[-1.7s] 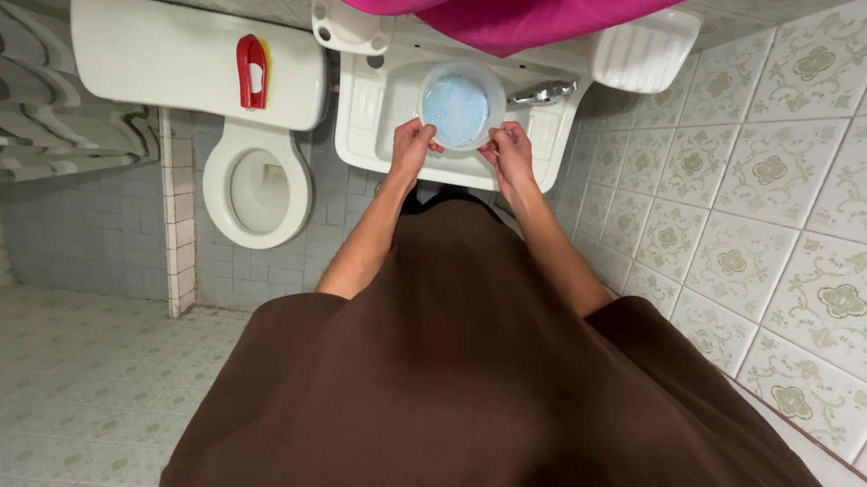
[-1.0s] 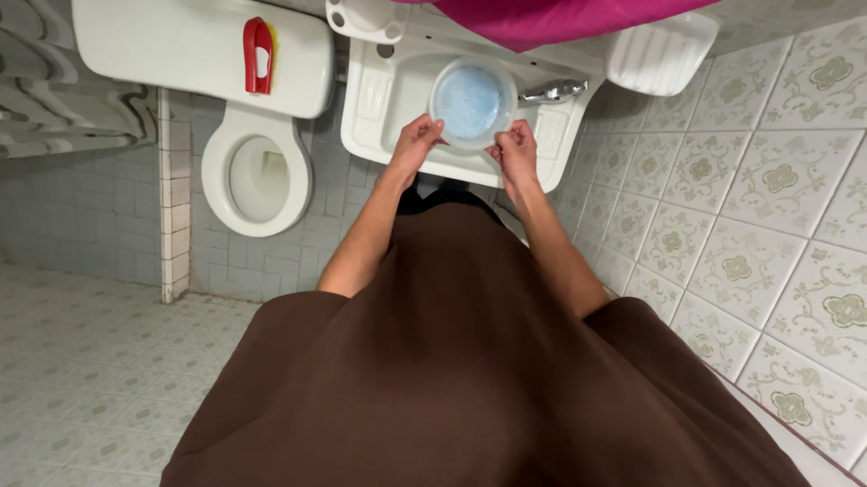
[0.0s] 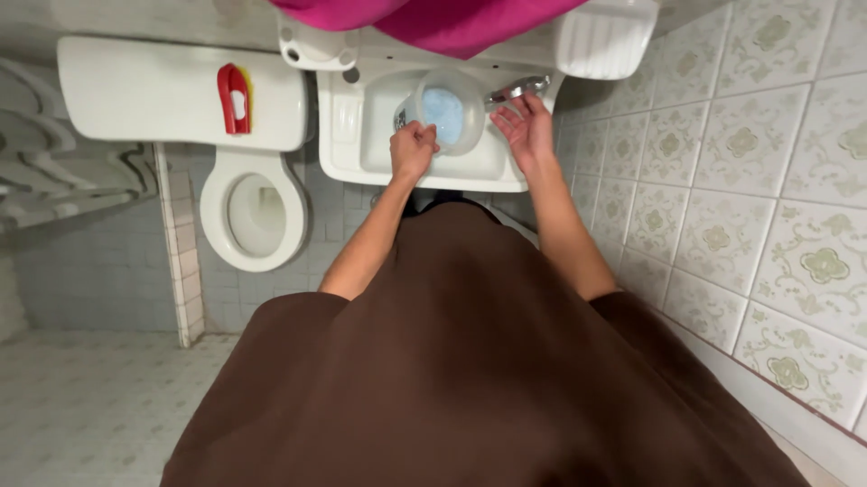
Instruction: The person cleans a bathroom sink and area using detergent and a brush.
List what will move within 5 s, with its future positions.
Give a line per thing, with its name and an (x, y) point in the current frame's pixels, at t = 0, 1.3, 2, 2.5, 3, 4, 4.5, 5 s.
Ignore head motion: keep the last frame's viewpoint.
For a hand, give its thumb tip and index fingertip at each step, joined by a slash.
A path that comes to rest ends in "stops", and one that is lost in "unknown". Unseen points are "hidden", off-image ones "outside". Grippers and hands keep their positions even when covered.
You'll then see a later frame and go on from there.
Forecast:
clear plastic tub of blue detergent: (447, 112) (454, 110) (462, 110) stops
left hand: (433, 127)/(430, 142) (447, 121)/(437, 139) stops

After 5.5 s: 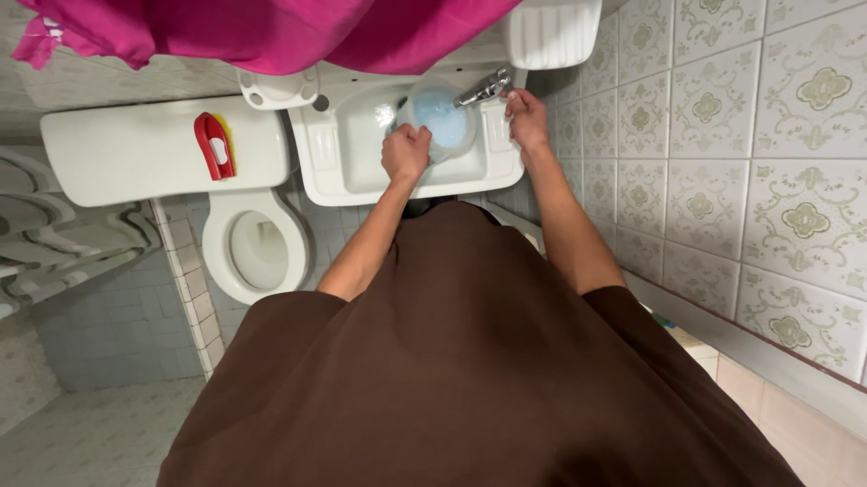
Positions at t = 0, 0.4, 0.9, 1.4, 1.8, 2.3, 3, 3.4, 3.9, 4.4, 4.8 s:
clear plastic tub of blue detergent: (440, 119) (433, 129) (426, 127) (420, 126) (380, 125) stops
red scrub brush with yellow bristles: (215, 145) (215, 145) (215, 145) (215, 145) (215, 145) (215, 145) (221, 136) (262, 143) (331, 126) (421, 115) (403, 103)
left hand: (427, 128)/(420, 147) (418, 139)/(411, 156) (401, 142)/(397, 157) (394, 143)/(395, 155) (342, 172)/(346, 191) (238, 200)/(246, 206) (221, 177)/(210, 166) (238, 173)/(238, 167) (295, 179)/(305, 168) (410, 168)/(419, 156) (393, 160)/(403, 144)
right hand: (511, 93)/(499, 95) (501, 85)/(488, 95) (512, 107)/(497, 118) (476, 141)/(463, 145) (383, 179)/(376, 186) (256, 197)/(249, 201) (184, 184)/(177, 185) (234, 187)/(228, 186) (297, 186)/(296, 165) (419, 172)/(417, 149) (402, 172)/(402, 144)

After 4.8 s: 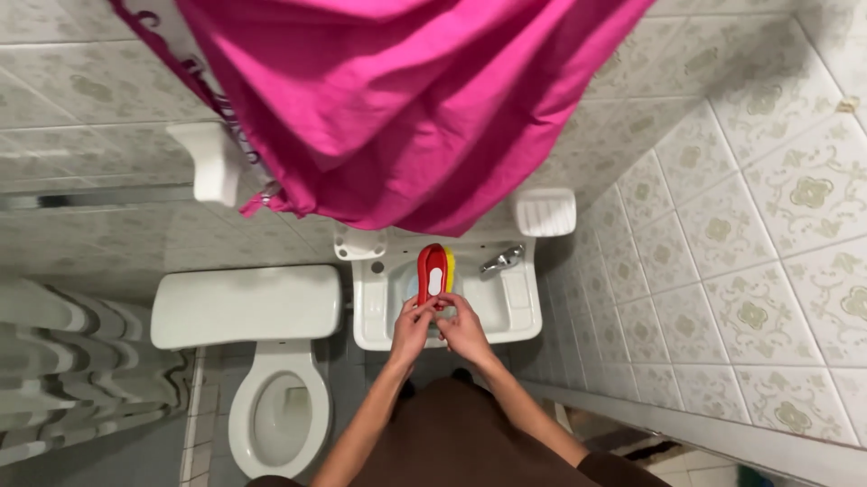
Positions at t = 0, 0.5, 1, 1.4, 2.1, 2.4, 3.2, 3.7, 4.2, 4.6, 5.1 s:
red scrub brush with yellow bristles: (435, 275) (430, 266) (431, 265) (427, 270) (431, 310) (452, 294) (415, 309) (414, 297) (441, 308) (437, 300) (438, 310)
left hand: (429, 311)/(438, 300) (421, 303)/(428, 292) (421, 298)/(427, 288) (420, 297)/(425, 288) (426, 331)/(430, 306) (391, 338)/(397, 320) (331, 344)/(337, 338) (331, 344)/(337, 338) (349, 337)/(356, 332) (367, 334)/(374, 329) (373, 335)/(382, 330)
right hand: (438, 320)/(439, 298) (424, 318)/(427, 293) (424, 313)/(426, 288) (419, 308)/(430, 286) (433, 315)/(435, 307) (431, 294)/(443, 292) (392, 301)/(405, 299) (402, 293)/(412, 289) (440, 304)/(447, 311) (433, 309)/(442, 309) (431, 311)/(443, 318)

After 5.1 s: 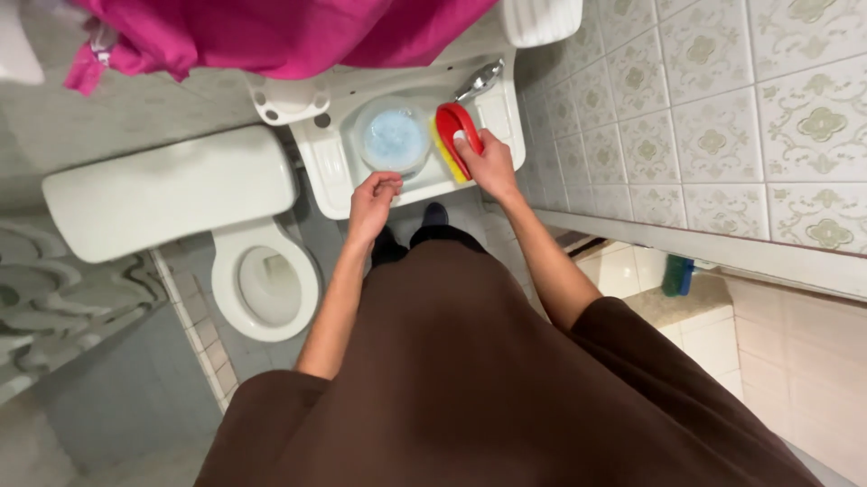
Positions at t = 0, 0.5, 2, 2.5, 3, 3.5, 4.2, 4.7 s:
red scrub brush with yellow bristles: (457, 139) (477, 150) (459, 126) (416, 103) stops
left hand: (391, 185)/(399, 177) (387, 199)/(394, 190) (421, 189)/(428, 188) (455, 180)/(462, 182) (507, 228)/(509, 229) (532, 234)/(536, 234) (542, 236)/(546, 236) (559, 253)/(562, 252)
right hand: (456, 140)/(471, 147) (477, 153)/(479, 157) (471, 162)/(472, 145) (473, 212)/(479, 194) (496, 245)/(500, 238) (539, 270)/(547, 260) (563, 265)/(564, 257) (572, 276)/(571, 268)

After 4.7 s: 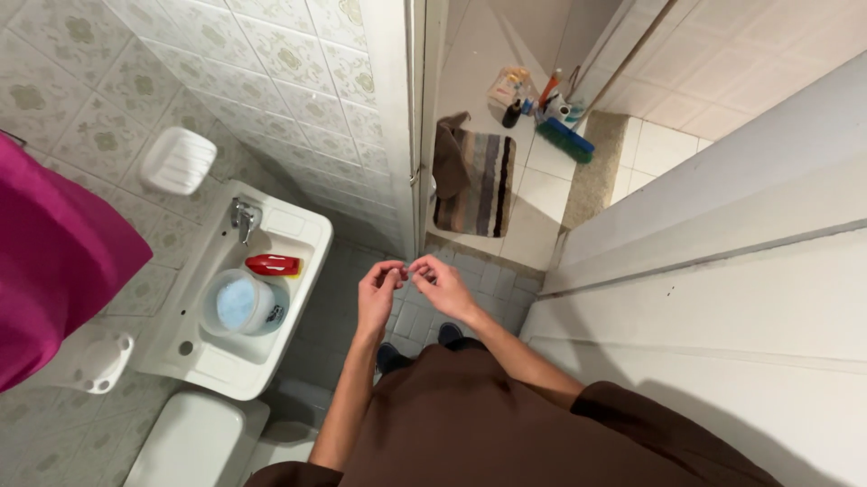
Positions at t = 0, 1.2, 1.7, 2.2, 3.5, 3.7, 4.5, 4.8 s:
left hand: (396, 268)/(402, 264) (406, 282)/(413, 276) (385, 296)/(392, 290) (378, 288)/(385, 282) (401, 223)/(406, 218) (398, 214)/(404, 209) (349, 225)/(352, 218) (334, 264)/(337, 257)
right hand: (414, 275)/(412, 269) (423, 295)/(423, 287) (414, 295)/(413, 289) (402, 290)/(401, 283) (436, 230)/(435, 225) (431, 224)/(430, 219) (404, 259)/(404, 252) (374, 261)/(369, 252)

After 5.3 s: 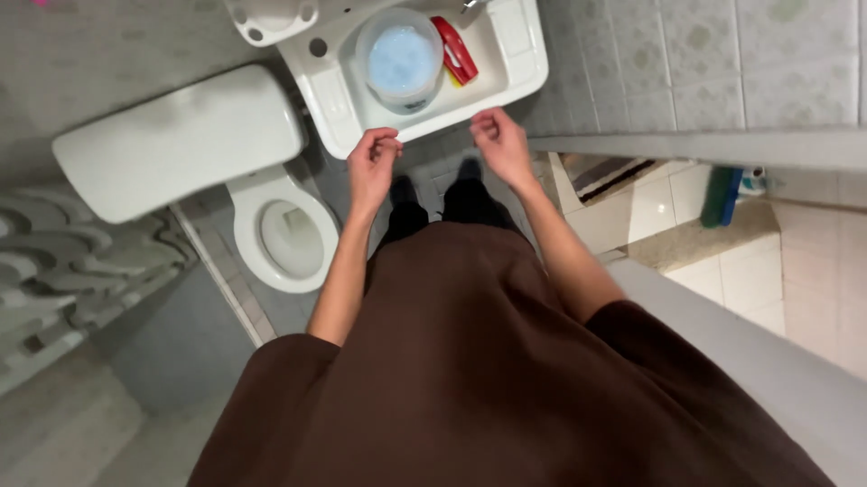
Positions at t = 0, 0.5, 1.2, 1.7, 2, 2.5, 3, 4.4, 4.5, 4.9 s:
red scrub brush with yellow bristles: (455, 51) (446, 71) (423, 34) (390, 76) (385, 69) (401, 75) (401, 65) (364, 77) (360, 82) (342, 94)
left hand: (392, 141)/(396, 134) (395, 129)/(398, 120) (380, 128)/(381, 120) (334, 148)/(335, 139) (336, 146)/(336, 135) (411, 44)/(411, 65) (412, 65)/(403, 71) (381, 91)/(360, 92) (375, 93)/(355, 96) (356, 108)/(339, 112)
right hand: (475, 130)/(474, 121) (452, 95)/(459, 80) (436, 29)/(429, 12) (395, 67)/(393, 64) (395, 65)/(393, 55) (414, 76)/(413, 45) (479, 59)/(478, 45) (492, 126)/(488, 121) (493, 134)/(488, 130) (435, 128)/(431, 123)

